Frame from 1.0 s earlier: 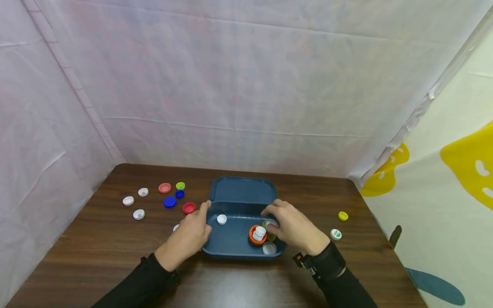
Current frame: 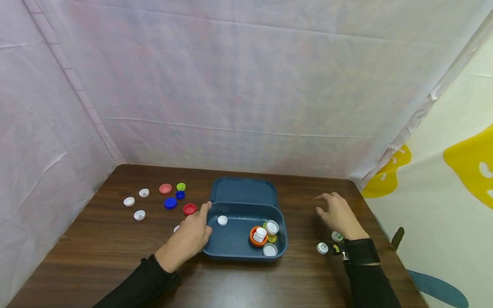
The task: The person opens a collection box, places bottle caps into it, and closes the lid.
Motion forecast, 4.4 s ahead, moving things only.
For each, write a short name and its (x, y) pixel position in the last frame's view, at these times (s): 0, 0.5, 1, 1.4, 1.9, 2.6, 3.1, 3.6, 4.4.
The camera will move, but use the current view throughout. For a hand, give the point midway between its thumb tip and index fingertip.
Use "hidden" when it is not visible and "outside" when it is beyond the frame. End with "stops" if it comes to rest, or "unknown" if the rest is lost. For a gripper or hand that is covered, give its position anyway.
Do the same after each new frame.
yellow bottle cap: (343, 216) (340, 215) (338, 214) (335, 213) (312, 207) (274, 227) (272, 237) stops
right hand: (314, 204) (329, 208) (330, 213) (328, 212) (304, 207) (266, 229) (268, 229) (279, 221) (318, 223)

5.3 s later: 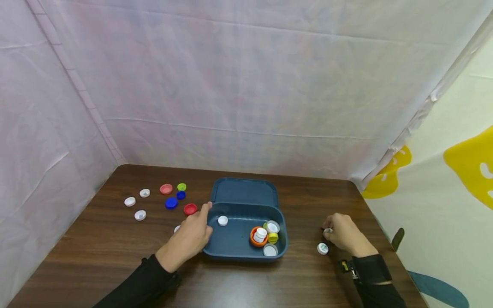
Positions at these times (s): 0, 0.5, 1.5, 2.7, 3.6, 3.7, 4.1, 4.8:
white bottle cap with green logo: (328, 230) (311, 223) (261, 239) (253, 248) stops
small white printed bottle cap: (322, 248) (322, 248) (322, 248) hidden hidden hidden (319, 245) (310, 237)
right hand: (321, 230) (304, 221) (253, 240) (279, 224) (308, 239) (309, 241) (310, 244) (303, 236)

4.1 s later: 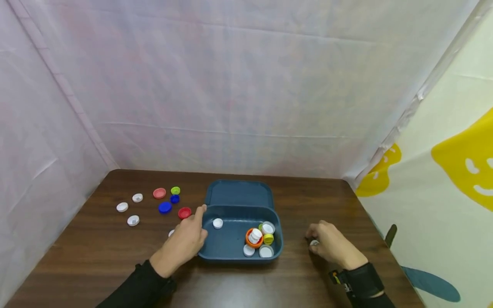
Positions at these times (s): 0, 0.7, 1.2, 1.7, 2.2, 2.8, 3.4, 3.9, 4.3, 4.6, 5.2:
small white printed bottle cap: (314, 244) (306, 236) (291, 224) (264, 230) (247, 250) stops
left hand: (205, 218) (205, 218) (205, 217) (205, 217) (205, 217) (205, 217) (204, 217) (205, 217) (205, 217) (205, 217) (197, 206)
right hand: (305, 243) (299, 236) (285, 224) (258, 231) (250, 240) (257, 230) (272, 216) (276, 217) (270, 221) stops

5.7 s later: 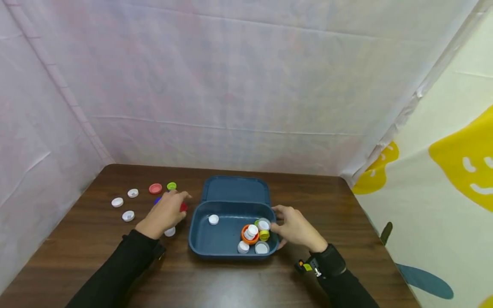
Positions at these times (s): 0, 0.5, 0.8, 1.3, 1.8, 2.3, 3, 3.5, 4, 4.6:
red bottle cap: (182, 208) (183, 208) (184, 200) (211, 219) (215, 236) stops
left hand: (188, 205) (187, 209) (191, 202) (216, 222) (221, 231) (215, 220) (197, 204) (179, 201) (167, 203) (167, 202)

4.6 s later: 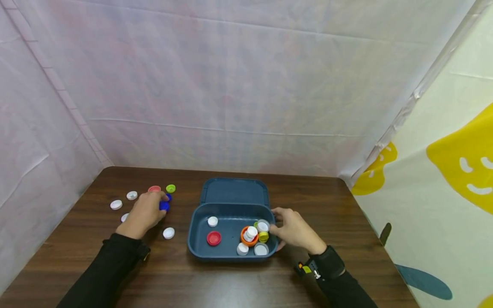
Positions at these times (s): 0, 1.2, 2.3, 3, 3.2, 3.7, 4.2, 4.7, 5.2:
large blue bottle cap: (164, 205) (222, 235) (227, 248) stops
pink bottle cap: (154, 189) (154, 189) (154, 189) (156, 189) (156, 189) (157, 190) (156, 191) (173, 190) (205, 210)
left hand: (166, 204) (227, 237) (210, 211) (175, 191) (165, 188) (158, 191) (158, 193) (178, 191) (210, 214)

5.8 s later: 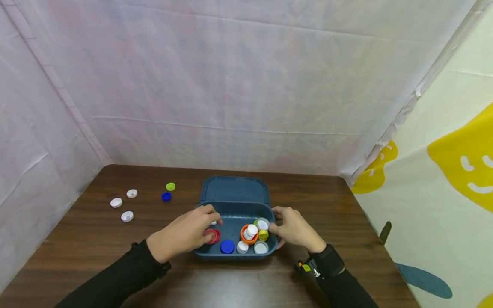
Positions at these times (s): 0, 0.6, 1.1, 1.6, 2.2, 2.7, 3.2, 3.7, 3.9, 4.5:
pink bottle cap: (204, 227) (204, 247) stops
lime green bottle cap: (170, 187) (170, 187) (170, 187) (170, 187) (172, 190) (174, 190) (196, 194) (219, 222) (233, 234) (233, 234)
left hand: (217, 232) (210, 207) (192, 192) (178, 192) (176, 195) (179, 193) (198, 197) (218, 224) (219, 224) (210, 213)

